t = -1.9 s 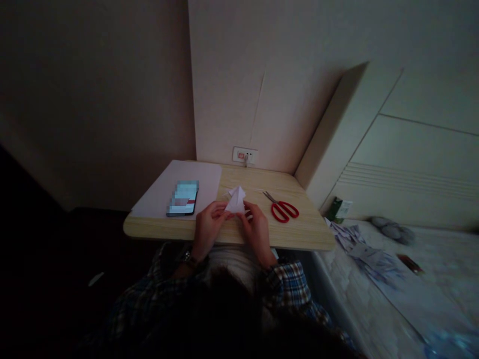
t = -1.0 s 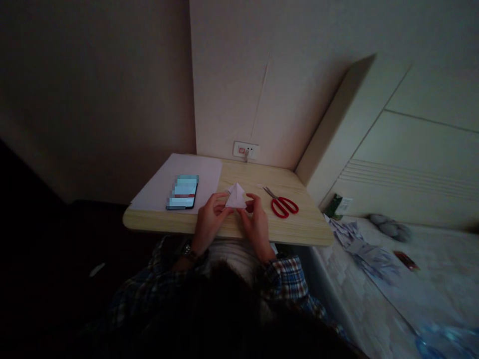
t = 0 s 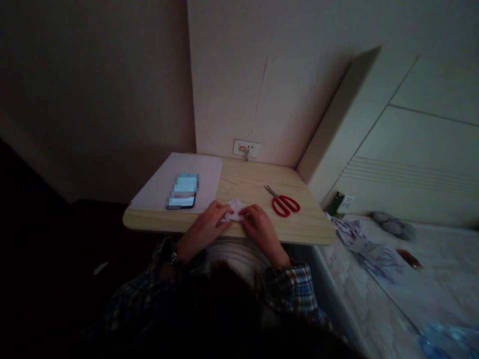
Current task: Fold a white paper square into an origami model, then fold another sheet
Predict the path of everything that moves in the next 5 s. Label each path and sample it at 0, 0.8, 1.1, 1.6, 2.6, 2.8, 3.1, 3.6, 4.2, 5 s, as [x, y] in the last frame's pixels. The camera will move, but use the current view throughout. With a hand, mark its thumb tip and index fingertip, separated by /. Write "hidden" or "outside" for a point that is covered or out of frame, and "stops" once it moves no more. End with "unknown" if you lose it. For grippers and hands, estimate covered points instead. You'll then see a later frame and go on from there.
white folded origami model: [234, 209] [236, 208] [237, 208] [237, 207] [235, 206] [236, 207] [236, 207] [234, 207] [237, 204] [234, 198]
left hand: [228, 222]/[234, 214] [232, 218]/[234, 219] [233, 218]/[235, 220] [233, 219]/[234, 222] [232, 215]/[233, 217] [232, 216]/[233, 217] [232, 215]/[232, 217] [231, 217]/[230, 219] [233, 211]/[232, 211] [234, 206]/[230, 204]

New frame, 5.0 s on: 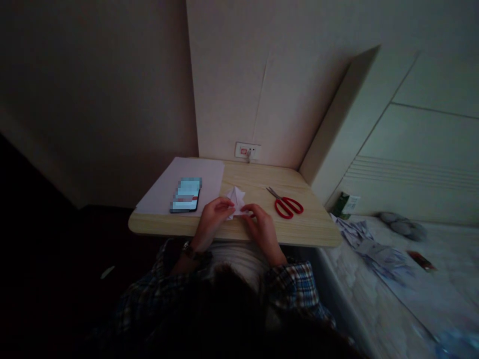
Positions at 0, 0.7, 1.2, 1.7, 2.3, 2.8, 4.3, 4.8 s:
white folded origami model: [237, 200] [238, 200] [240, 200] [240, 202] [243, 199] [244, 202] [244, 206] [250, 203]
left hand: [237, 208]/[233, 206] [238, 211]/[233, 209] [241, 214]/[238, 207] [241, 213]/[235, 209] [240, 210]/[235, 209] [242, 211]/[231, 209] [243, 218]/[234, 208] [241, 212]/[233, 202]
right hand: [245, 214]/[240, 211] [243, 216]/[239, 217] [245, 214]/[241, 217] [243, 214]/[247, 204] [245, 212]/[247, 220] [245, 213]/[248, 222] [242, 216]/[245, 223] [246, 212]/[248, 218]

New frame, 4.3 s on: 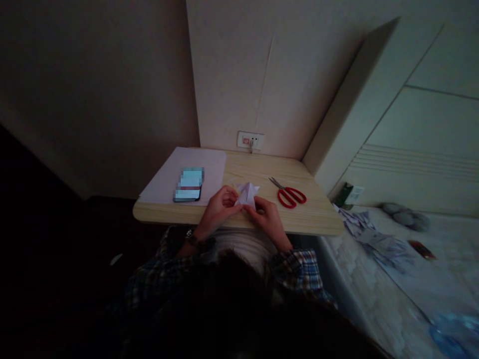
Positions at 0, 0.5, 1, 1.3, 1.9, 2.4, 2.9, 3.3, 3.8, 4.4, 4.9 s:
left hand: [246, 207]/[236, 198] [244, 201]/[236, 192] [243, 201]/[236, 193] [241, 198]/[239, 197] [240, 200]/[242, 200] [241, 202]/[243, 204] [241, 202]/[241, 206] [241, 201]/[241, 201] [243, 202]/[238, 199] [245, 205]/[239, 193] [244, 207]/[236, 197]

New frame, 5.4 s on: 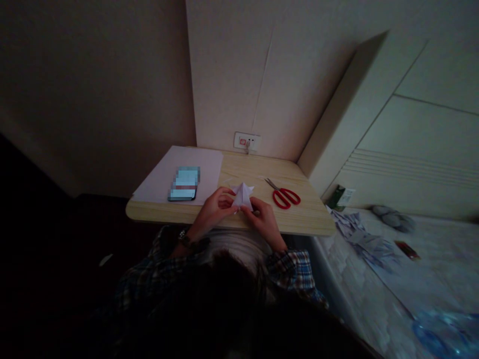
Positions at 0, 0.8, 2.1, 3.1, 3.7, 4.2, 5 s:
left hand: [241, 209]/[234, 196] [240, 206]/[228, 199] [231, 199]/[231, 198] [230, 198]/[230, 198] [232, 199]/[229, 196] [237, 205]/[230, 199] [238, 206]/[230, 198]
right hand: [241, 206]/[245, 213] [244, 203]/[246, 210] [248, 211]/[239, 205] [245, 209]/[239, 201] [246, 205]/[241, 207] [243, 204]/[247, 197] [239, 205]/[243, 214]

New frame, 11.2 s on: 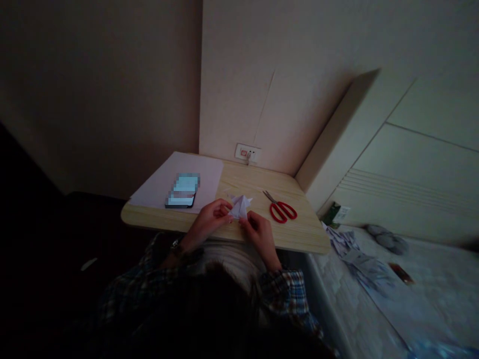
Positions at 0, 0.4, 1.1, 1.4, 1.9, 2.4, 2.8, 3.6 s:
white folded origami model: [240, 207] [242, 204] [240, 202] [241, 204] [241, 205] [242, 200] [285, 178] hidden
left hand: [235, 218]/[231, 209] [236, 215]/[230, 209] [236, 214]/[229, 209] [236, 216]/[231, 211] [237, 217]/[231, 210] [235, 213]/[230, 207] [234, 212]/[231, 209] [195, 197]/[181, 178]
right hand: [240, 218]/[247, 228] [243, 215]/[245, 226] [242, 215]/[243, 223] [241, 215]/[242, 225] [242, 216]/[244, 227] [246, 212]/[246, 221] [285, 187]/[282, 194] unknown

